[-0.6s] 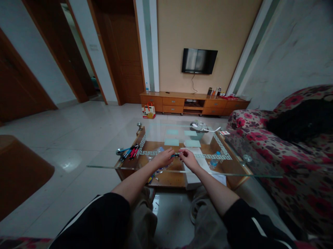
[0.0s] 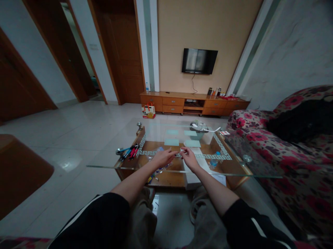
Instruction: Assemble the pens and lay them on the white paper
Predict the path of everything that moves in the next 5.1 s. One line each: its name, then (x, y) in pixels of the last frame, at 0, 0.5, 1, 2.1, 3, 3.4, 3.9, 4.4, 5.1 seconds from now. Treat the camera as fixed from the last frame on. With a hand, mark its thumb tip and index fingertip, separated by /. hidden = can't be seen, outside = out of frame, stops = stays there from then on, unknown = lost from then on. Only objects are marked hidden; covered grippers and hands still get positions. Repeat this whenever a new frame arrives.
left hand: (174, 157)/(178, 152) (174, 157)/(175, 155) (174, 157)/(174, 156) (173, 156)/(173, 154) (173, 157)/(171, 156) (173, 158)/(172, 156) stops
right hand: (181, 152)/(181, 149) (181, 152)/(181, 149) (180, 153)/(180, 150) (176, 163)/(173, 157) (179, 159)/(176, 157) (180, 158)/(178, 156) (178, 155)/(178, 155) (177, 156)/(176, 155) (176, 158)/(176, 156)

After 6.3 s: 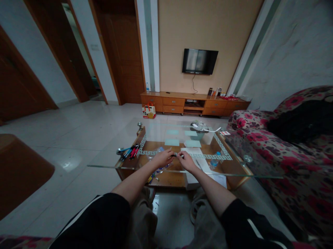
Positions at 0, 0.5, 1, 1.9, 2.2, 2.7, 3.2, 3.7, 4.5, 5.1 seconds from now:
blue and black pen: (175, 156) (175, 156) (175, 156) (175, 157) (175, 156) (177, 154) (177, 153) (179, 153) (215, 157) (214, 158)
left hand: (174, 158)/(174, 157) (174, 158)/(174, 158) (175, 159)/(175, 158) (174, 159)/(174, 159) (174, 159)/(175, 158) (176, 159)/(176, 156) (175, 165)/(175, 158) (174, 170)/(177, 154) (137, 147)/(135, 144) (131, 151)/(131, 148)
right hand: (178, 155)/(178, 156) (178, 156)/(178, 157) (178, 154)/(178, 159) (178, 153)/(178, 160) (179, 151)/(179, 160) (179, 150)/(179, 155) (179, 148)/(179, 153) (182, 148)/(181, 153) (215, 157)/(214, 156) (216, 156)/(216, 155)

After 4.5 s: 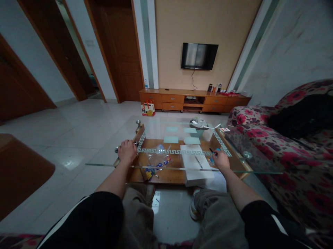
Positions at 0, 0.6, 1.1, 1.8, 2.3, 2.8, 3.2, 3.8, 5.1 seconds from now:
clear pen barrel: hidden hidden (134, 145) (166, 148) (173, 151) (173, 151) (173, 151) (172, 151) (171, 150)
left hand: (135, 145)/(133, 142) (129, 149)/(129, 146) (134, 146)/(133, 145) (164, 149)/(165, 148) (173, 153)/(173, 150) (171, 153)/(172, 151) (171, 153)/(171, 153) (171, 153)/(170, 153) (169, 151)/(169, 151)
right hand: (214, 154)/(213, 153) (215, 153)/(215, 152) (214, 150)/(214, 149) (181, 146)/(179, 149) (178, 147)/(177, 155) (177, 147)/(178, 155) (175, 149)/(176, 155) (177, 148)/(177, 153) (178, 149)/(178, 149)

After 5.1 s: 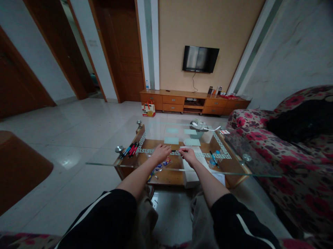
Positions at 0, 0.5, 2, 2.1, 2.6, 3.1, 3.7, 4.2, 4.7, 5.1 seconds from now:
right hand: (179, 151)/(179, 151) (186, 153)/(185, 152) (182, 155)/(180, 154) (182, 155)/(180, 154) (183, 154)/(181, 151) (175, 153)/(174, 153) stops

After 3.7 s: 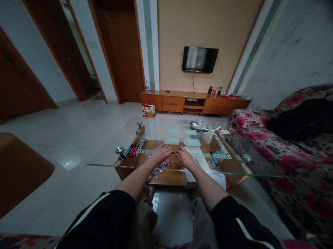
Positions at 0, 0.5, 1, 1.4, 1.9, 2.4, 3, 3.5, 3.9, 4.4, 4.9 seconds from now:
left hand: (172, 154)/(171, 153) (171, 153)/(171, 153) (172, 154)/(171, 154) (170, 154)/(170, 153) (163, 151)/(164, 152) (165, 153)/(166, 153) (166, 154)/(166, 154) (166, 154)/(166, 154) (168, 154)/(167, 154) (172, 156)/(171, 154) (172, 155)/(171, 155)
right hand: (176, 154)/(175, 154) (177, 153)/(175, 153) (175, 153)/(176, 154) (176, 154)/(176, 153) (185, 151)/(184, 149) (189, 153)/(186, 151) (184, 155)/(182, 153) (184, 155)/(182, 152) (183, 152)/(182, 147) (176, 154)/(176, 154) (176, 154)/(177, 154)

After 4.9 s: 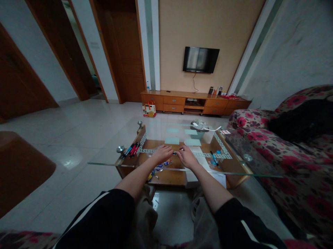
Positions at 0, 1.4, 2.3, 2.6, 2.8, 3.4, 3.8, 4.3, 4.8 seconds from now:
thin black pen part: hidden (177, 152) (178, 149) (183, 147) (188, 148) (188, 152) (188, 153) stops
right hand: (177, 153)/(177, 153) (178, 153)/(178, 152) (181, 147)/(182, 149) (186, 144)/(186, 145) (190, 146)/(190, 145) (190, 155)/(187, 152) (188, 156)/(185, 153) (188, 157)/(185, 153) (186, 155)/(186, 148)

